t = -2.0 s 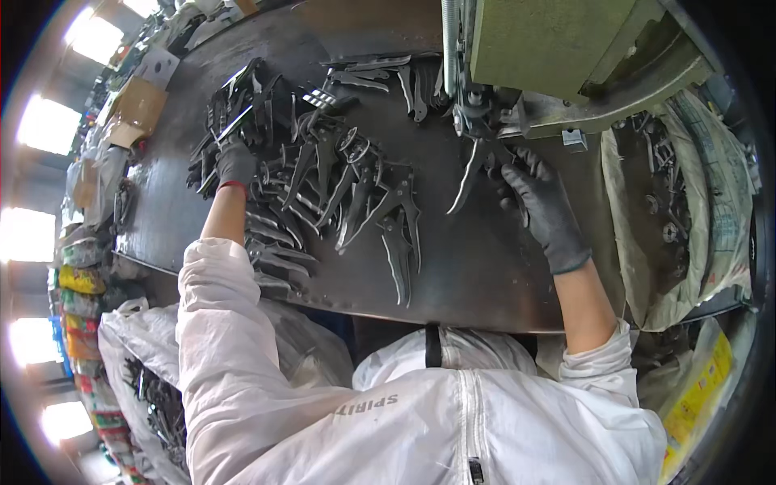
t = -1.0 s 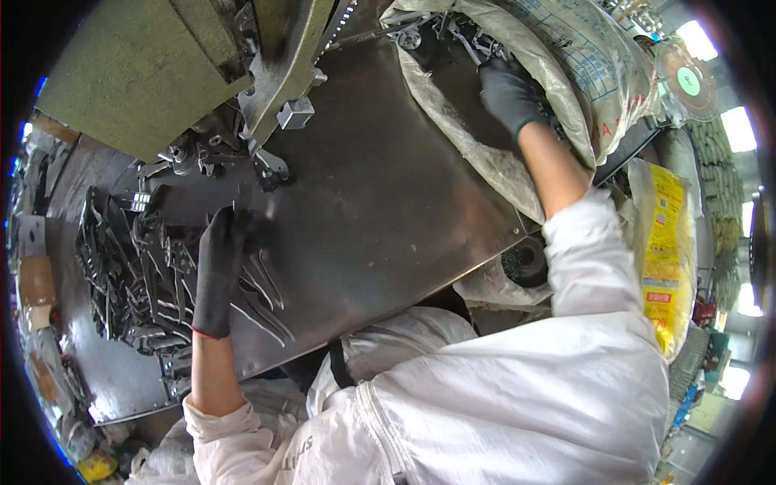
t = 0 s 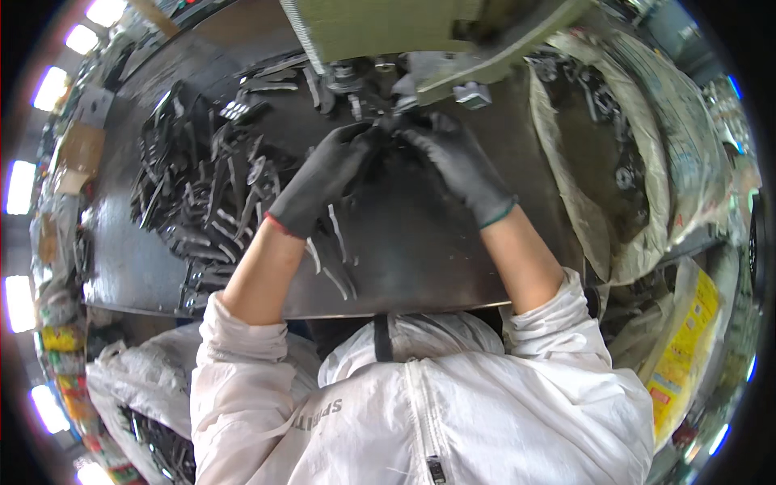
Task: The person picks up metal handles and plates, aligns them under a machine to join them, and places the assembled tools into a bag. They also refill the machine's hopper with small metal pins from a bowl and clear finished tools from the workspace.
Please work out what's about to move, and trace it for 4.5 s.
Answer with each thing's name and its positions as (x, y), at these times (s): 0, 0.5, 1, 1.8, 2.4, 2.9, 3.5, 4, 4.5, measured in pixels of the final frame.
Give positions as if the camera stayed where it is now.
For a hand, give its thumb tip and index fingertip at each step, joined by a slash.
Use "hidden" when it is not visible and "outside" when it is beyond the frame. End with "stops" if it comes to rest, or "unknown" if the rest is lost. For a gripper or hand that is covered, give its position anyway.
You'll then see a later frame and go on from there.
curved metal lever handle: (373, 136) (348, 147) (355, 142) (363, 140) (417, 157) (427, 177) stops
metal grip frame with round cap: (403, 121) (344, 136) (375, 126) (389, 99) (428, 118) (411, 148) stops
curved metal lever handle: hidden hidden hidden hidden (207, 68) (320, 152) (359, 169) (406, 200) (415, 278)
metal grip frame with round cap: hidden hidden hidden hidden hidden hidden (573, 77) (612, 111) (535, 137)
left hand: (375, 134)/(387, 136) (388, 129)/(392, 140) (381, 126)/(394, 138) (213, 100)/(220, 88) (203, 76)/(215, 72) (323, 185)/(324, 162) (377, 183)/(364, 167) (396, 200)/(407, 204) (423, 286)/(430, 282)
right hand: (404, 129)/(401, 125) (410, 126)/(404, 120) (409, 127)/(401, 121) (408, 146)/(403, 135) (420, 156)/(416, 152) (535, 84)/(533, 72) (587, 75)/(589, 69) (617, 109)/(611, 110) (550, 155)/(554, 138)

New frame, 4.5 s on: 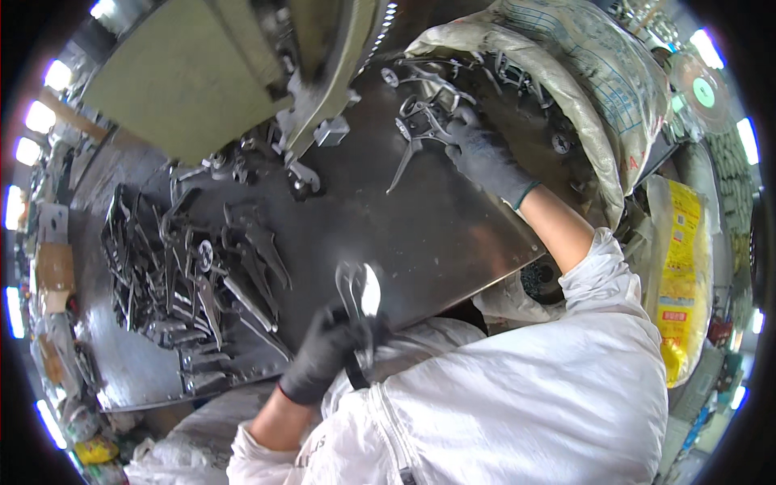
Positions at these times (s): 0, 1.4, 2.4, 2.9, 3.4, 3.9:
curved metal lever handle: (361, 309) (292, 217) (302, 246) (307, 261) stops
metal grip frame with round cap: (432, 131) (305, 178) (289, 222) (282, 244) hidden hidden
curved metal lever handle: hidden (231, 215) (277, 218) (268, 204) (279, 190) (291, 188)
metal grip frame with round cap: (439, 85) (439, 85) (439, 85) (387, 132) (297, 177) (299, 176)
left hand: (364, 317)/(372, 310) (259, 220)/(260, 215) (274, 223)/(295, 226) (267, 204)/(286, 212) (278, 191)/(292, 189) (290, 191)/(296, 196)
right hand: (456, 141)/(454, 123) (315, 188)/(313, 182) (312, 200)/(307, 201) (389, 155)/(403, 126) (306, 185)/(303, 173) (308, 188)/(307, 177)

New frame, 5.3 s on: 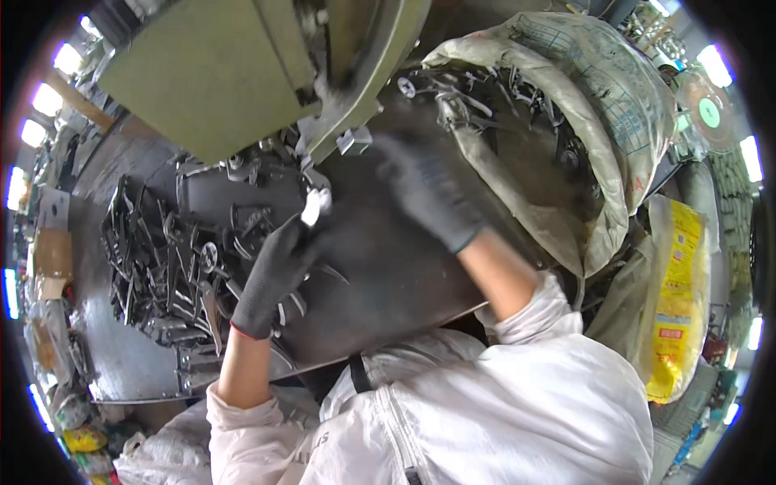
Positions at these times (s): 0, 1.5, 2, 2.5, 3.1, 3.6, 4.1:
curved metal lever handle: (309, 221) (309, 188) (319, 215) (293, 220) (321, 227) hidden hidden
metal grip frame with round cap: hidden (325, 171) (332, 174) (302, 174) (331, 181) hidden hidden
curved metal lever handle: hidden hidden hidden hidden (218, 243) (302, 207) (297, 192)
metal grip frame with round cap: hidden (432, 96) (432, 96) (432, 96) (432, 96) (455, 85) (358, 162)
left hand: (312, 241)/(314, 230) (306, 186)/(320, 189) (273, 187)/(269, 187) (207, 163)/(209, 153) (210, 242)/(219, 210) (299, 224)/(295, 226) (293, 196)/(306, 203)
right hand: (400, 171)/(386, 153) (328, 174)/(324, 175) (344, 187)/(341, 179) (332, 189)/(330, 180) (338, 203)/(333, 198) (456, 90)/(453, 82) (372, 149)/(373, 147)

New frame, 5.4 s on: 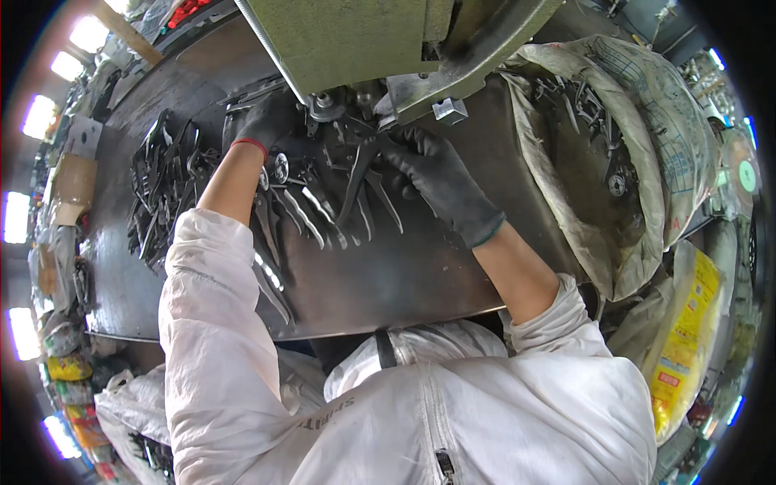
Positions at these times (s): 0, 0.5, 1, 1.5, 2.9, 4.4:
curved metal lever handle: (355, 182) (397, 190) (335, 295) (335, 295) (335, 295) hidden
metal grip frame with round cap: (378, 138) (409, 152) (308, 282) (308, 282) (308, 282) hidden
curved metal lever handle: hidden (290, 100) (330, 152) (360, 158) (376, 158) (402, 220)
metal grip frame with round cap: hidden hidden (569, 119) (440, 126) (396, 144) (358, 218)
left hand: (314, 111)/(314, 95) (274, 84)/(284, 90) (333, 175)/(342, 171) (357, 173)/(360, 175) (368, 165)/(379, 168) (257, 176)/(247, 143)
right hand: (403, 148)/(401, 148) (408, 167)/(405, 166) (562, 132)/(574, 129) (457, 134)/(451, 125) (405, 160)/(402, 153) (498, 125)/(510, 118)

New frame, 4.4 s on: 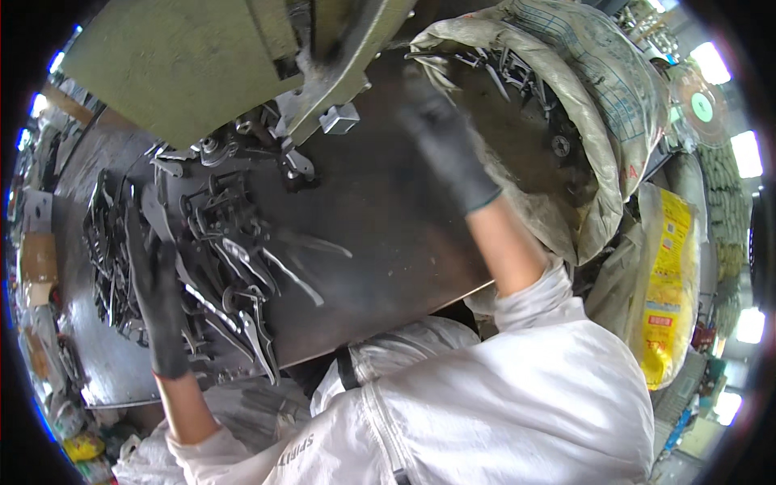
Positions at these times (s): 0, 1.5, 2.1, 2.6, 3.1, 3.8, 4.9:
curved metal lever handle: (158, 221) (275, 186) (277, 211) (292, 225) (295, 247) (300, 279) (300, 279)
metal grip frame with round cap: hidden (294, 166) (298, 170) (298, 182) hidden hidden (271, 271)
curved metal lever handle: hidden hidden hidden hidden (314, 223) (260, 216) (281, 211)
metal grip frame with round cap: hidden hidden hidden hidden hidden (385, 118) (300, 167)
left hand: (167, 250)/(151, 219) (269, 194)/(279, 189) (147, 163)/(150, 151) (134, 156)/(135, 141) (309, 260)/(310, 233) (258, 220)/(270, 223) (176, 163)/(178, 152)
right hand: (395, 113)/(408, 101) (299, 173)/(294, 170) (301, 182)/(299, 175) (306, 196)/(303, 194) (337, 121)/(343, 98) (419, 147)/(406, 117) (315, 181)/(313, 173)

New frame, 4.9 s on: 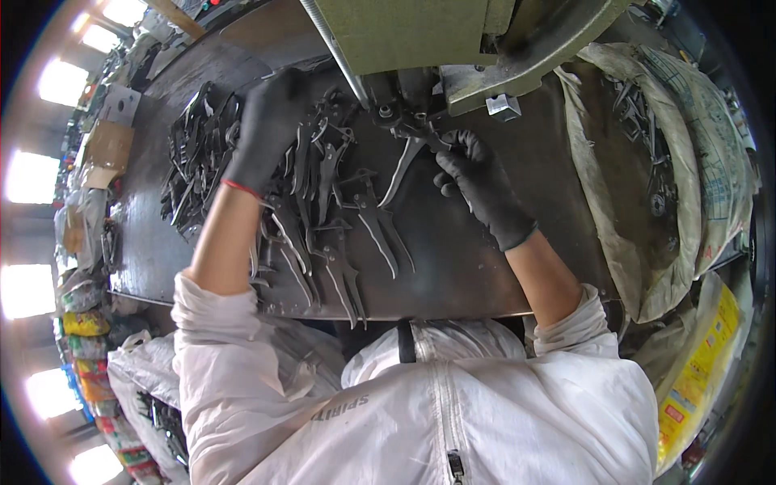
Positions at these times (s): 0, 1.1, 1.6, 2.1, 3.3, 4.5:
curved metal lever handle: hidden (413, 178) (386, 154) (403, 145) (409, 168) (398, 232)
metal grip frame with round cap: hidden hidden hidden (458, 132) (439, 133) hidden
curved metal lever handle: hidden hidden hidden hidden (194, 107) (397, 170)
left hand: (305, 92)/(308, 84) (411, 210)/(414, 187) (395, 176)/(394, 176) (400, 150)/(409, 157) (212, 120)/(207, 114) (395, 180)/(396, 182)
right hand: (443, 156)/(441, 148) (447, 153)/(450, 137) (613, 91)/(622, 76) (466, 129)/(456, 128) (447, 152)/(446, 146) (590, 101)/(593, 84)

